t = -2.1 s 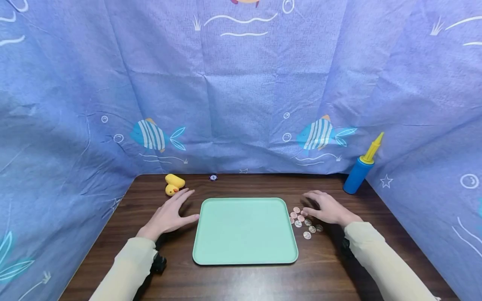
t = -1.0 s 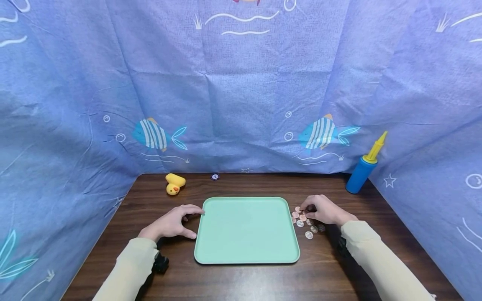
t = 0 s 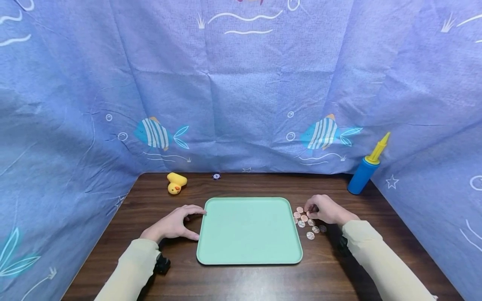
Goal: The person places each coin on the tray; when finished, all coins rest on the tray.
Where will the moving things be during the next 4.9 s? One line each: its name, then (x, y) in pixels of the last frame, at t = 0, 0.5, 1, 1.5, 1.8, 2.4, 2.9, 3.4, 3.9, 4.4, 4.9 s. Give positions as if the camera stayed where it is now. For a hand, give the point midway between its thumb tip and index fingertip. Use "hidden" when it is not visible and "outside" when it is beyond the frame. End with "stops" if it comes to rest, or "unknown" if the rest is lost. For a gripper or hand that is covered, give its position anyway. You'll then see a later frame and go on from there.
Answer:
copper coin: (308, 214) (302, 210) (277, 208) (260, 207) (251, 210) (244, 212) stops
right hand: (309, 216) (302, 213) (275, 211) (258, 210) (251, 212) (243, 215) (240, 214) (246, 211) (272, 209) (293, 208) (299, 210)

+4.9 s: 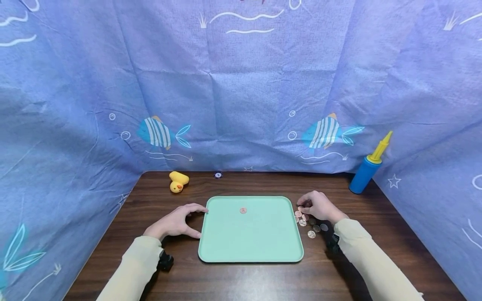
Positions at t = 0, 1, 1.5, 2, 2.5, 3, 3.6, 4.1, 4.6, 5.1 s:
copper coin: (300, 208) (300, 209) (301, 207) (302, 208) (303, 206) (295, 203) (279, 203) (268, 206) (259, 209) (255, 209)
right hand: (300, 209) (301, 210) (302, 210) (302, 210) (302, 207) (295, 204) (279, 205) (267, 208) (259, 211) (255, 212)

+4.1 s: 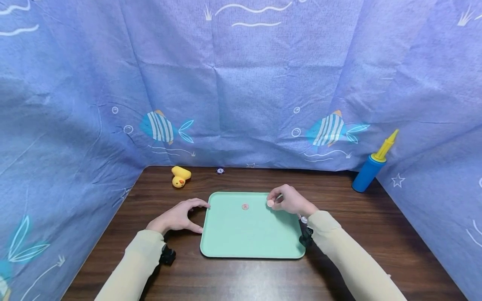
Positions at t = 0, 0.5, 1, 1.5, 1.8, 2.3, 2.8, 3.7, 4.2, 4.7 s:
copper coin: (270, 203) (261, 206) (257, 206) stops
right hand: (269, 205) (262, 208) (257, 209) (256, 209) (255, 208) (260, 206) (279, 205) (300, 212) stops

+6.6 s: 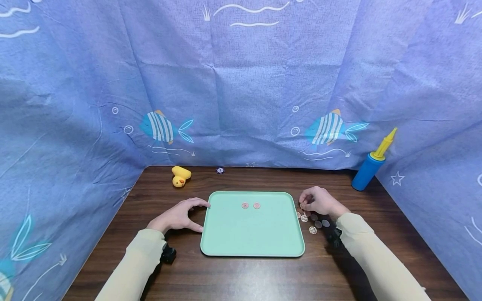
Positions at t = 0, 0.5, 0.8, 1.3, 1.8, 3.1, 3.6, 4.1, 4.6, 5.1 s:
copper coin: (303, 205) (300, 197) (291, 197) (276, 201) (270, 205) stops
right hand: (303, 207) (300, 198) (291, 199) (277, 203) (272, 208) (269, 208) (271, 206) (286, 201) (298, 207) (298, 215)

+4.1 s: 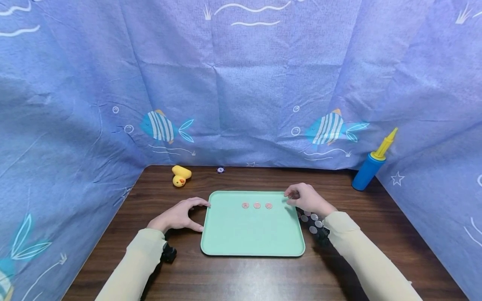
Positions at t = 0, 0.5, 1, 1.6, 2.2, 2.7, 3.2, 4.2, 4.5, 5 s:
copper coin: (299, 214) (299, 214) (299, 214) (299, 212) (299, 211) (299, 208) (302, 207) (296, 203) (289, 205) (273, 208)
right hand: (286, 201) (298, 206) (298, 214) (300, 213) (300, 212) (301, 211) (302, 210) (296, 205) (290, 207) (274, 212)

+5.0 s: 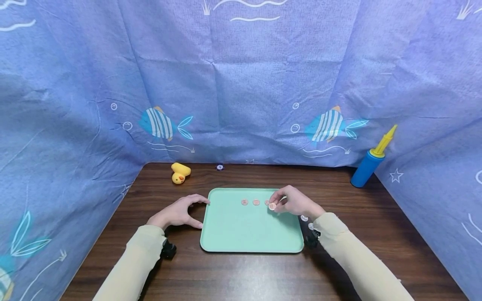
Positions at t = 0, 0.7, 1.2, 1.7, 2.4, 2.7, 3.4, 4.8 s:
copper coin: (272, 206) (254, 212) (251, 214) (249, 213) stops
right hand: (273, 209) (255, 216) (251, 218) (248, 215) (245, 214) (245, 214) (272, 203) (307, 215)

